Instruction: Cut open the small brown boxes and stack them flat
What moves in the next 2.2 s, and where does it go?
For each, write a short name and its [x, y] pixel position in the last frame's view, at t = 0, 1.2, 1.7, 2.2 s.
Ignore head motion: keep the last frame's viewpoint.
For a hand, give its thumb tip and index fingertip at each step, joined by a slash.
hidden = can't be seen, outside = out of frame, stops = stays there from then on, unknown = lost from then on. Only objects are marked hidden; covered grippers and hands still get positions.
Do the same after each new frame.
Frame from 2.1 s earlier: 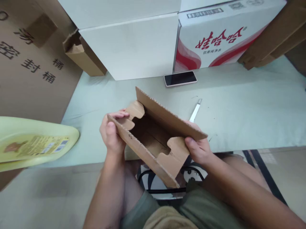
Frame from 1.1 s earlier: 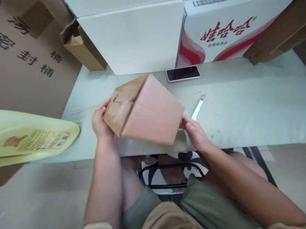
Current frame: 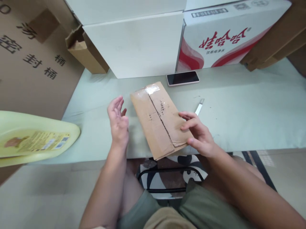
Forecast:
small brown cardboard box: [160, 121] [160, 124] [161, 124] [168, 129]
white utility knife: [198, 109] [198, 109] [191, 108] [192, 116]
left hand: [126, 118]/[118, 100] [137, 118]/[138, 105] [138, 118]/[139, 105] [147, 125]/[148, 110]
right hand: [184, 141]/[181, 132] [190, 117]/[187, 112] [193, 117]/[189, 115] [177, 120]/[170, 111]

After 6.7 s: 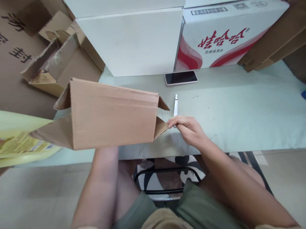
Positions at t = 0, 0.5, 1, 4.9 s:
small brown cardboard box: [110, 116] [142, 123] [157, 100] [163, 133]
right hand: [173, 122]/[168, 125] [180, 134]/[167, 106] [171, 124]/[179, 114] [187, 106]/[194, 98]

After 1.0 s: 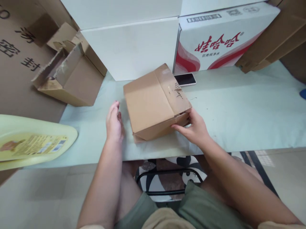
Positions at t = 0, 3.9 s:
small brown cardboard box: [157, 103] [163, 135]
left hand: [116, 106]/[121, 103] [140, 128]/[141, 122]
right hand: [170, 126]/[178, 117] [186, 109]/[192, 100]

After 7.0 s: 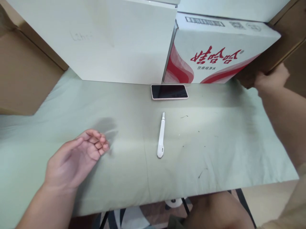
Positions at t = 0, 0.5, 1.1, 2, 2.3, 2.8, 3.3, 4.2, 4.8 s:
small brown cardboard box: [273, 54] [283, 60] [305, 77] stops
small brown cardboard box: [26, 73] [26, 73] [26, 73] [128, 125] [144, 133] [140, 140] [138, 144] [141, 152] [118, 142]
left hand: [85, 135]/[94, 137] [69, 138]/[85, 138] outside/[21, 145] outside [22, 178]/[46, 134] [60, 170]/outside [23, 200]/outside [93, 169]/[78, 144] unknown
right hand: [253, 72]/[265, 67] [261, 90]/[283, 70] [106, 82]/[91, 76] [129, 144]/[136, 129] [181, 172]/[182, 168] [195, 190]/[178, 175] [199, 193]/[183, 159] outside/[170, 198] [188, 193]/[154, 161]

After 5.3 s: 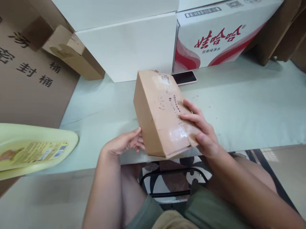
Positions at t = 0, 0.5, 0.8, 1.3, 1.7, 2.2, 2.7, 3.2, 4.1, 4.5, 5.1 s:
small brown cardboard box: [165, 114] [150, 129] [152, 128] [153, 128] [153, 127] [153, 120] [154, 117] [155, 116] [155, 116] [152, 115] [131, 103]
white utility knife: [173, 108] [173, 108] [173, 108] [173, 108] [179, 119] [188, 106] [223, 153] [211, 166] [210, 175] [221, 118] [188, 113]
left hand: [145, 129]/[148, 142] [115, 114]/[114, 103] [132, 121]/[134, 109] [128, 121]/[132, 109] [127, 119]/[132, 107] [163, 152]/[165, 136] [170, 148]/[171, 140] [171, 148]/[170, 139] [170, 148]/[171, 139] [163, 147]/[153, 137] [106, 129]/[97, 129]
right hand: [193, 136]/[176, 119] [172, 157]/[161, 137] [179, 150]/[166, 135] [181, 134]/[172, 124] [180, 123]/[181, 121] [190, 114]/[186, 106] [209, 147]/[206, 150] [196, 151]/[195, 164] [193, 156]/[196, 171] [185, 136]/[181, 130] [188, 121]/[183, 112]

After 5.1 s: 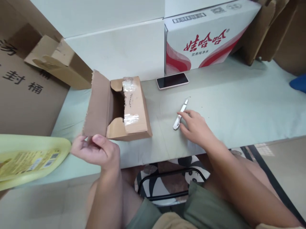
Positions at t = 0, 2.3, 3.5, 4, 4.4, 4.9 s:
small brown cardboard box: [122, 108] [141, 128] hidden hidden hidden [268, 32]
left hand: [97, 136]/[88, 136] [101, 120]/[108, 124] [96, 126]/[102, 125] [112, 121]/[116, 122] [115, 120]/[118, 122] [121, 122]/[121, 121]
right hand: [181, 123]/[177, 114] [186, 114]/[183, 118] unknown

